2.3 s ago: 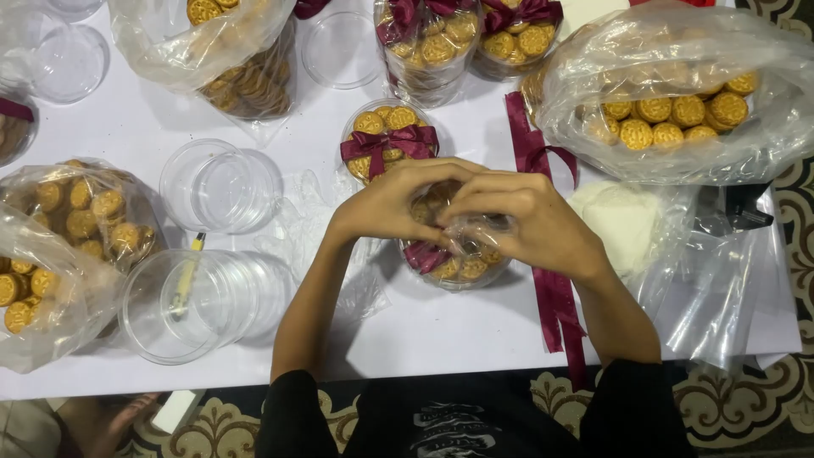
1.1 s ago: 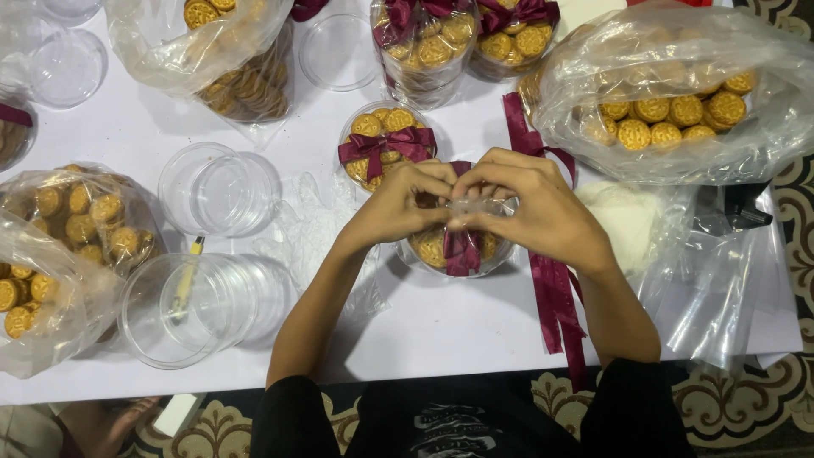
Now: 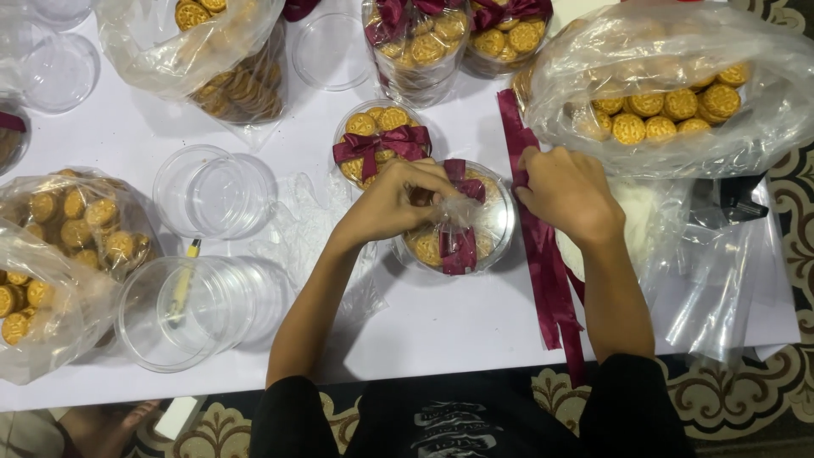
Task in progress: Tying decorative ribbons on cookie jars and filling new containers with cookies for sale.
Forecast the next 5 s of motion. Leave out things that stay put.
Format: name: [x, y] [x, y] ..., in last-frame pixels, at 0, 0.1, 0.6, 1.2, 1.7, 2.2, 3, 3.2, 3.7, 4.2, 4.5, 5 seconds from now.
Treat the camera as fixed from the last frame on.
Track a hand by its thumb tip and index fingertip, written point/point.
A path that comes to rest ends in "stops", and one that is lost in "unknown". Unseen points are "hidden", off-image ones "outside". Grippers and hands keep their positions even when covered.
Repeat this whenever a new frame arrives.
maroon satin ribbon: [527, 165] [522, 181] [473, 150] [459, 188] [448, 179] [438, 190] [439, 232] [430, 226] [426, 233] [463, 204] [464, 221] [445, 236]
left hand: [456, 222]/[464, 206] [458, 223]/[466, 208] [442, 215]/[461, 213] [439, 210]/[458, 211] [443, 213]/[461, 200] [445, 216]/[444, 182] [445, 225]/[432, 220] [461, 239]/[449, 186] [468, 217]/[457, 185] [460, 210]/[450, 196] [459, 202]/[443, 197] [458, 213]/[443, 198]
right hand: [527, 190]/[534, 170] [528, 197]/[528, 179] [484, 164]/[468, 149] [470, 196]/[459, 150] [468, 233]/[460, 183] [458, 209]/[456, 190] [464, 208]/[450, 188] [464, 206]/[450, 186] [464, 205]/[448, 173] [484, 203]/[484, 151] [481, 244]/[477, 215] [466, 256]/[450, 246]

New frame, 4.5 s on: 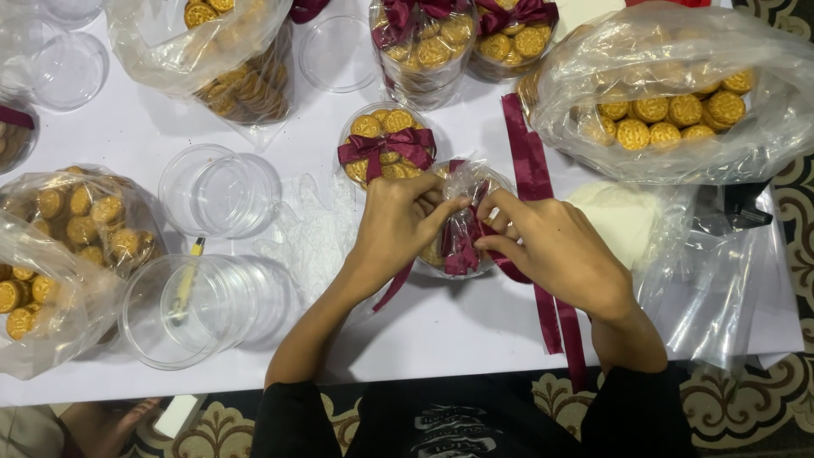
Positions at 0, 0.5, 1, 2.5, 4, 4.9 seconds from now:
maroon satin ribbon: [468, 224] [449, 238] [418, 251] [427, 238] [441, 226] [437, 227]
left hand: [462, 205]/[447, 199] [461, 215]/[447, 200] [446, 225]/[448, 204] [443, 217]/[446, 197] [432, 240]/[442, 227] [436, 240]/[447, 218]
right hand: [484, 247]/[480, 218] [469, 259]/[453, 248] [434, 243]/[444, 236] [450, 225]/[442, 182] [455, 225]/[448, 203] [460, 216]/[448, 192]

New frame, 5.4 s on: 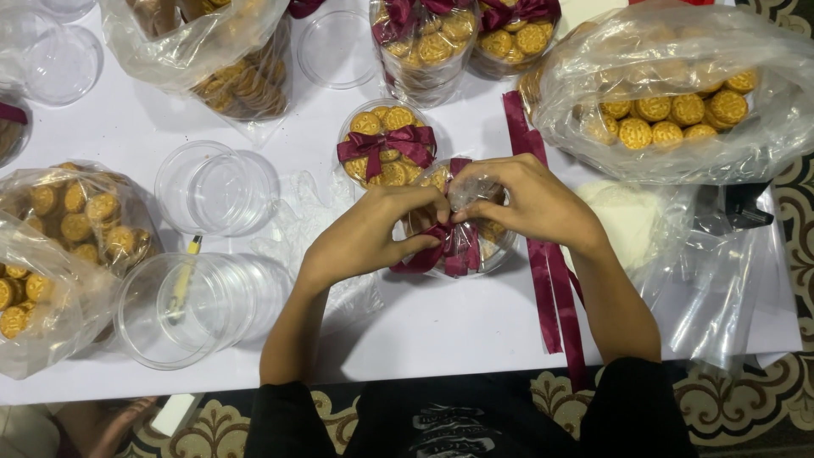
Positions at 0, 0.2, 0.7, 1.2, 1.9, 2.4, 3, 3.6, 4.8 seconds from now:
maroon satin ribbon: [439, 234] [436, 233] [438, 231] [443, 223] stops
left hand: [439, 245]/[450, 222] [419, 244]/[458, 214] [433, 236]/[439, 232] [437, 228]/[441, 214] [446, 212]/[449, 210] [456, 209]/[443, 211] [452, 228]/[451, 217] [447, 212]/[452, 204] [438, 215]/[437, 215]

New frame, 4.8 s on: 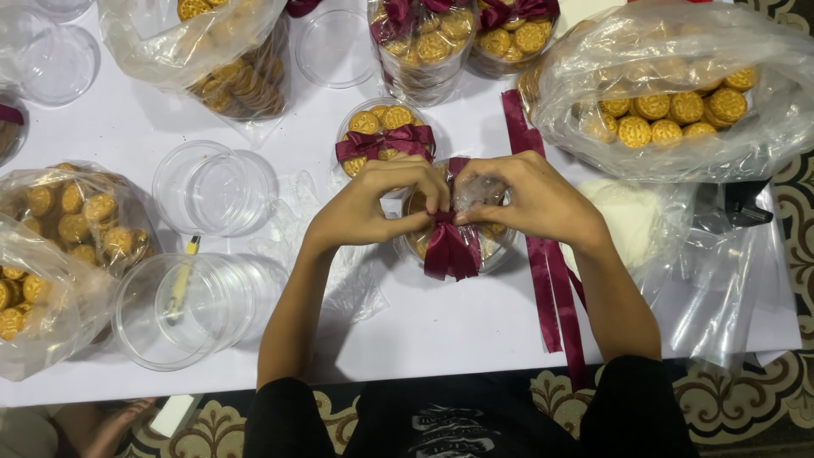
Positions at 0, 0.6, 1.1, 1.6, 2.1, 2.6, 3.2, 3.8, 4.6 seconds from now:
maroon satin ribbon: [444, 221] [444, 217] [445, 230] [445, 208] [454, 216] [464, 228] [464, 224] [461, 227] [457, 225]
left hand: [437, 216]/[436, 216] [445, 203]/[449, 197] [437, 228]/[442, 222] [443, 200]/[441, 191] [461, 308]/[497, 276] [463, 223]/[461, 172] [462, 212]/[458, 189] [445, 250]/[457, 188] [416, 226]/[434, 222]
right hand: [462, 225]/[457, 199] [462, 225]/[454, 197] [468, 221]/[454, 196] [470, 225]/[452, 199] [474, 217]/[460, 194] [470, 221]/[458, 195] [475, 219]/[482, 170] [485, 222]/[479, 196] [515, 235]/[497, 217]

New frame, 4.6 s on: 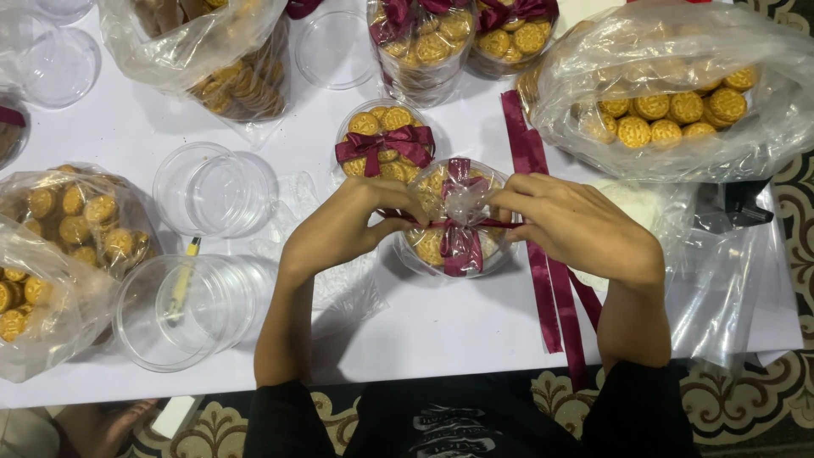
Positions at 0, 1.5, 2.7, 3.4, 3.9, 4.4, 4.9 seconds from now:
maroon satin ribbon: [455, 225] [458, 227] [456, 234] [453, 243] [458, 237] [457, 228] [452, 228]
left hand: [414, 226]/[432, 222] [430, 230]/[441, 200] [438, 255]/[429, 247] [439, 246]/[437, 246] [440, 240]/[449, 237] [446, 229]/[460, 223] [442, 228]/[454, 223]
right hand: [514, 235]/[495, 217] [488, 237]/[491, 227] [484, 260]/[490, 250] [480, 261]/[479, 257] [484, 234]/[473, 237] [485, 227]/[464, 228] [466, 234]/[459, 228]

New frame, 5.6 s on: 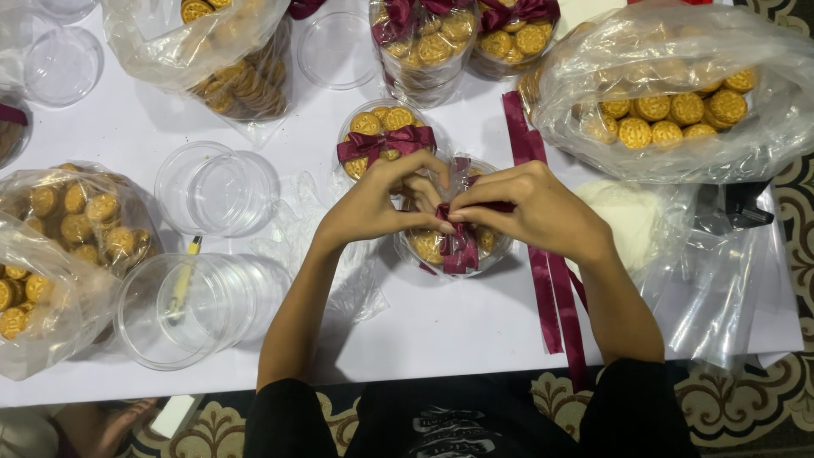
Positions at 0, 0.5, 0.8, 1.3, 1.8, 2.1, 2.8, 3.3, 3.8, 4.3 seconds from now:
left hand: [450, 234]/[457, 183] [451, 227]/[455, 199] [446, 228]/[449, 217] [444, 224]/[455, 211] [452, 212]/[464, 198] [451, 217]/[461, 203] [450, 213]/[458, 201] [450, 212]/[457, 201] [445, 217]/[449, 206] [445, 218]/[448, 208]
right hand: [458, 216]/[451, 213] [466, 227]/[461, 212] [470, 225]/[462, 210] [452, 214]/[454, 201] [458, 214]/[451, 199] [460, 212]/[462, 203] [458, 240]/[458, 214] [458, 225]/[458, 206] stops

